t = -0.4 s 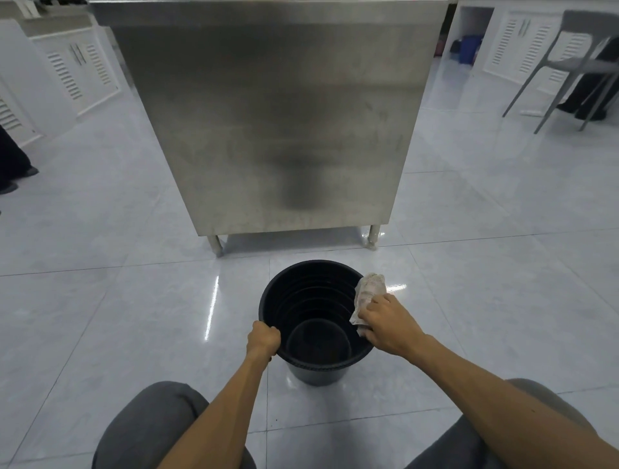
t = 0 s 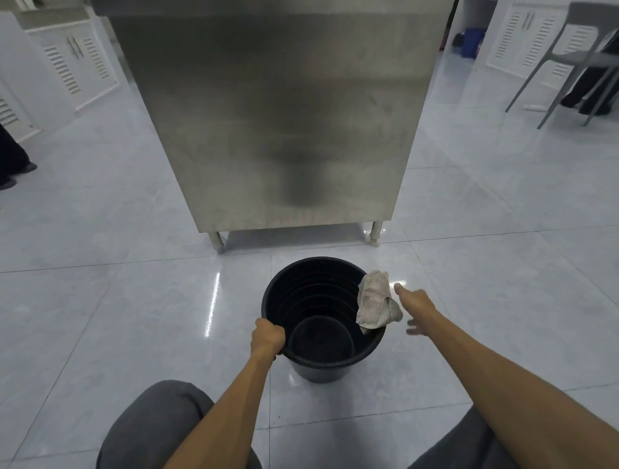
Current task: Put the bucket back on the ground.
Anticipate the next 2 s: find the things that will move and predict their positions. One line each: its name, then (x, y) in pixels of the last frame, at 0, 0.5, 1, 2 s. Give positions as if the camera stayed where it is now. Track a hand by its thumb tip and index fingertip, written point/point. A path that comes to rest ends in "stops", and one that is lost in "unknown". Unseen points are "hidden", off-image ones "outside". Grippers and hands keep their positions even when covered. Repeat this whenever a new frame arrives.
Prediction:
off-white cleaning rag: (376, 302) (374, 294) (366, 290) (378, 308)
right hand: (396, 287)/(409, 299) (392, 279)/(395, 284) (377, 272)/(386, 267) (384, 279)/(389, 283)

